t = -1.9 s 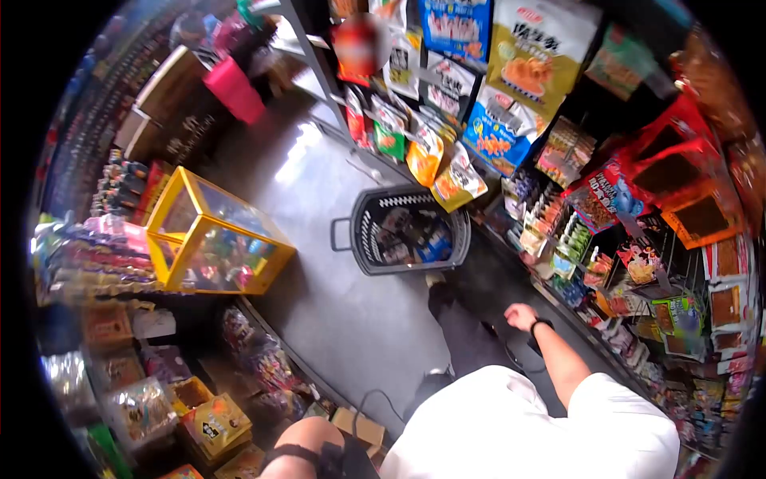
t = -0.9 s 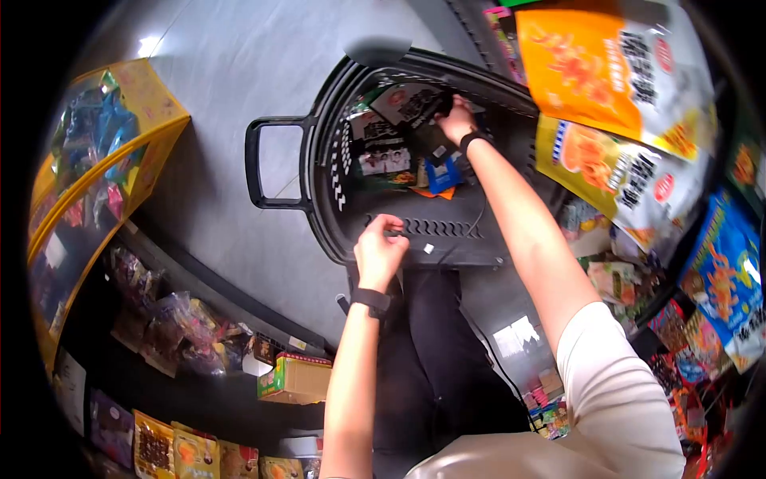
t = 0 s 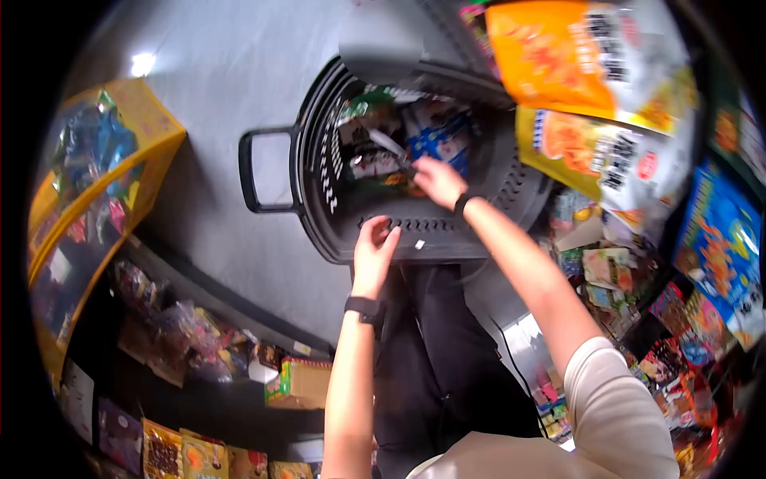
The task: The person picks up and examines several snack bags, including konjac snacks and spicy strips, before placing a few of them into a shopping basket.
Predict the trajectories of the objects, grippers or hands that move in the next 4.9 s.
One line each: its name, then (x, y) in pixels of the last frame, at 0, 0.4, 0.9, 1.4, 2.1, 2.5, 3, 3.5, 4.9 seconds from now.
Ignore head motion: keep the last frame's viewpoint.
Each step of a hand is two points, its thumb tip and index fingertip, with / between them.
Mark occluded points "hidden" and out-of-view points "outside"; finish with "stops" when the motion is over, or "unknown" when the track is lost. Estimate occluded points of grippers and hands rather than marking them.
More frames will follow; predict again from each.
dark green and white konjac snack bag: (393, 150) outside outside outside (726, 394) hidden hidden hidden hidden
dark green and white konjac snack bag: (371, 158) (371, 158) (371, 158) (371, 158) (371, 158) (371, 158) (371, 158) (371, 158) (750, 360)
left hand: (395, 232)/(385, 218) (468, 432)/(421, 369) outside outside unknown
right hand: (418, 178)/(417, 169) (452, 450)/(452, 433) outside outside (693, 440)/(690, 420) unknown

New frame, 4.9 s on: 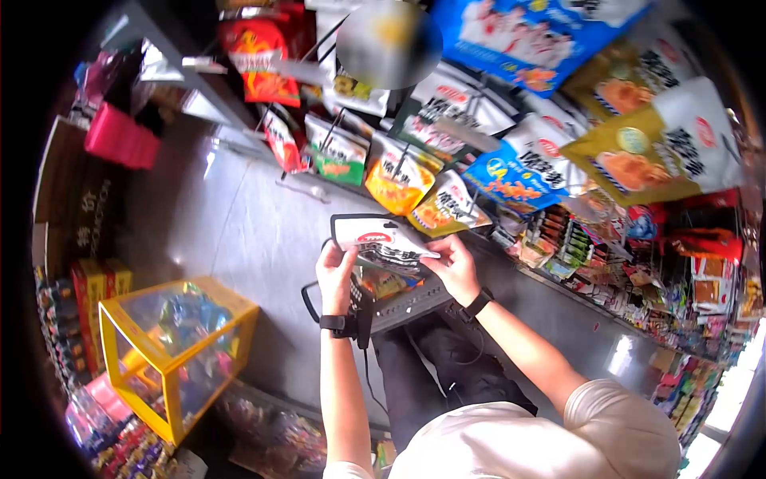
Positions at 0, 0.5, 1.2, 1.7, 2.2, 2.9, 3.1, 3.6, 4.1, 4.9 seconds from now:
dark green and white konjac snack bag: (383, 243) (447, 173) (454, 130) (444, 126) stops
blue and white konjac snack bag: (407, 259) (407, 259) (407, 259) (407, 259) (398, 254) (385, 300) (388, 332) (371, 464) (313, 478) (454, 165)
left hand: (355, 248)/(353, 243) (418, 152)/(415, 157) (385, 143)/(383, 137) (367, 289)/(367, 288) (377, 281)/(378, 281) (415, 310)/(387, 302) (419, 349)/(399, 338) outside outside (555, 104)/(527, 95)
right hand: (423, 259)/(432, 248) (500, 174)/(500, 170) (500, 126)/(504, 125) (427, 235)/(430, 227) (386, 254)/(392, 248) (409, 311)/(396, 298) (421, 362)/(405, 347) (395, 472)/(366, 455) outside (619, 206)/(600, 234)

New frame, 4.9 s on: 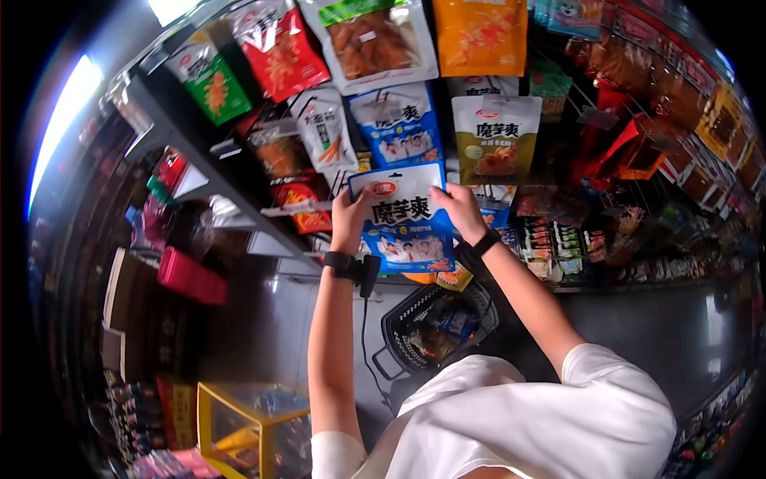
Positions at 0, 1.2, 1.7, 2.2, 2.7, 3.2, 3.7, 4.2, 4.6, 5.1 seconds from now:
blue and white konjac snack bag: (403, 219) (409, 158) (413, 148) (413, 148) (413, 148) (413, 148) (413, 148) (413, 148) hidden hidden
blue and white konjac snack bag: (455, 321) (455, 321) (455, 321) (455, 321) (450, 324) (428, 319) (400, 219) (390, 165) (396, 127) hidden
left hand: (370, 186)/(373, 186) (355, 118)/(353, 122) (380, 307)/(379, 304) (423, 333)/(421, 334) (442, 324)/(441, 325) (418, 322)/(409, 319) (362, 228)/(364, 229) (349, 170)/(355, 171) (351, 198)/(349, 191) (396, 335)/(395, 335)
right hand: (432, 190)/(444, 203) (418, 111)/(422, 121) (403, 222)/(405, 211) (444, 329)/(447, 325) (452, 315)/(459, 311) (430, 318)/(429, 316) (413, 218)/(416, 216) (415, 158)/(415, 159) (415, 127)/(424, 126) (427, 312)/(426, 306)

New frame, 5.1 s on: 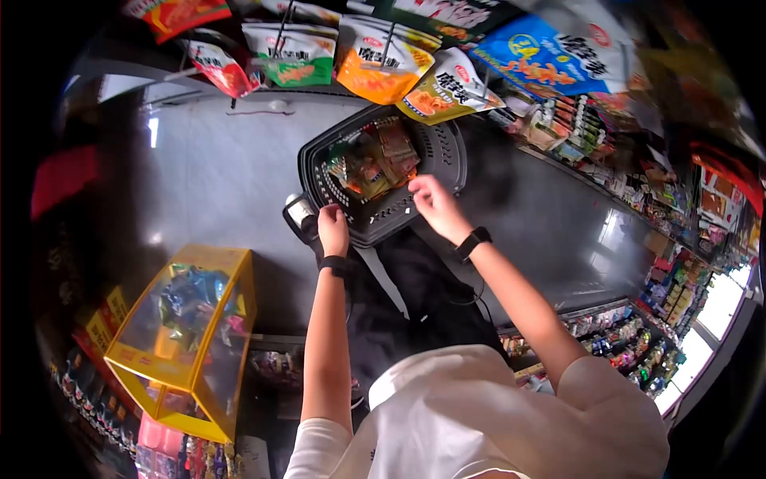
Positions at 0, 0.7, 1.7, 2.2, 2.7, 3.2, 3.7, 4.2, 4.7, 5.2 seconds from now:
green snack stick packs: (349, 162) (349, 170) (497, 278) (613, 296) (698, 227) (729, 210) (753, 193) (753, 188) (749, 166) hidden
left hand: (339, 209)/(336, 207) (348, 191)/(347, 189) (501, 315)/(492, 285) (628, 341)/(639, 310) (715, 274)/(727, 248) (758, 251)/(757, 230) unknown
right hand: (417, 198)/(415, 186) (348, 165)/(354, 155) (524, 329)/(525, 297) (632, 334)/(632, 315) (711, 259)/(712, 241) (756, 234)/(755, 220) unknown

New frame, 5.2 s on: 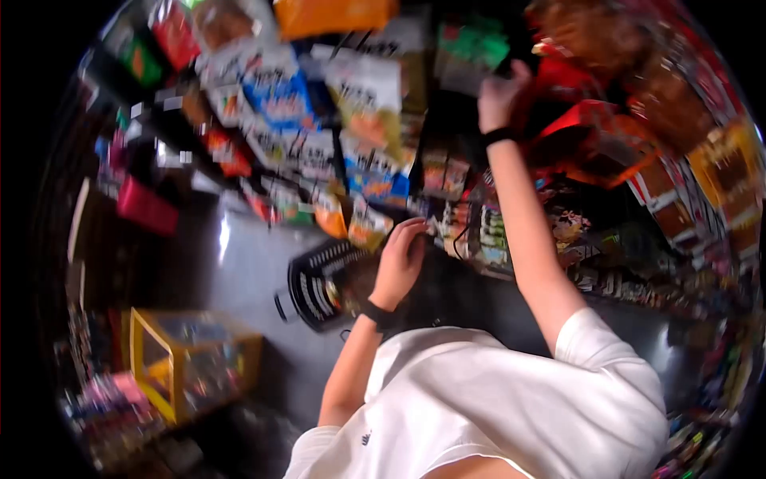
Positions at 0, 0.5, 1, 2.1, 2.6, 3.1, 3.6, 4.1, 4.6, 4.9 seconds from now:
yellow and pink snack pack: hidden (369, 275) (369, 275) (346, 277) (323, 286) (309, 276) (316, 298) (398, 328) (484, 293) (447, 267)
yellow and pink snack pack: hidden hidden hidden (346, 281) (322, 286) (301, 278) (315, 297) (383, 299) (474, 291) (443, 266)
yellow and pink snack pack: hidden hidden hidden (350, 282) (328, 288) (301, 283) (319, 300) (378, 285) (465, 289) (441, 266)
left hand: (417, 243)/(421, 228) (355, 359)/(356, 358) (342, 299)/(342, 299) (339, 314)/(340, 313) (327, 303)/(332, 298) (307, 291)/(299, 286) (301, 315)/(296, 299) (369, 311)/(363, 292) (436, 304)/(453, 285) (427, 285)/(419, 272)
right hand: (485, 69)/(511, 65) (382, 295)/(379, 295) (369, 282)/(374, 280) (359, 277)/(359, 276) (334, 297)/(337, 291) (323, 283)/(332, 275) (342, 299)/(338, 282) (419, 335)/(404, 302) (501, 297)/(492, 277) (468, 292)/(465, 272)

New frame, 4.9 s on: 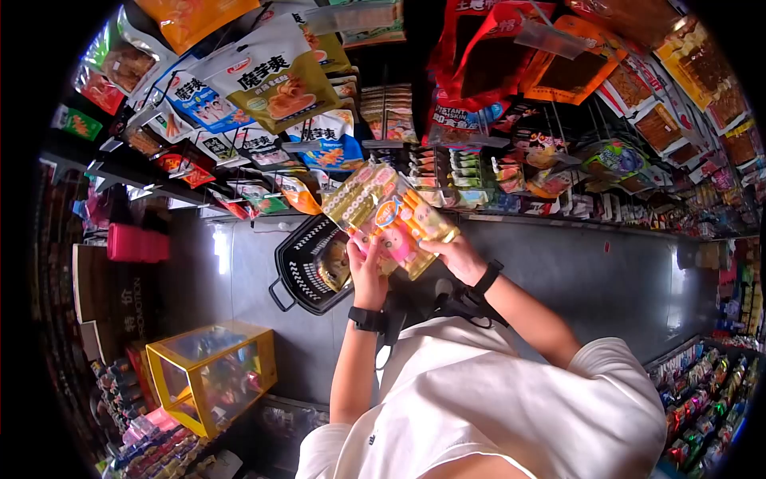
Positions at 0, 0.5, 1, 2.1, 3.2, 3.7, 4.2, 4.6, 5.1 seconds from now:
yellow and pink snack pack: (393, 218) (374, 200) (388, 161) (381, 131) hidden hidden hidden hidden hidden
yellow and pink snack pack: (388, 218) (364, 202) (348, 204) (373, 190) (385, 164) (385, 135) hidden hidden hidden
yellow and pink snack pack: (388, 218) (364, 204) (348, 208) (367, 196) (353, 225) (382, 181) (385, 161) (384, 160) (382, 132)
left hand: (377, 241)/(367, 230) (351, 216)/(351, 209) (346, 214)/(346, 210) (365, 200)/(360, 192) (343, 225)/(346, 220) (370, 180)/(374, 179) (370, 157)/(375, 164) (370, 154)/(376, 159) (357, 159)/(355, 158)
right hand: (423, 239)/(418, 218) (397, 206)/(398, 203) (399, 169)/(401, 166) (388, 181)/(392, 176) (400, 151)/(406, 146) (410, 158)/(404, 160) (404, 146)/(404, 148) (403, 142)/(403, 143) (399, 112)/(398, 116)

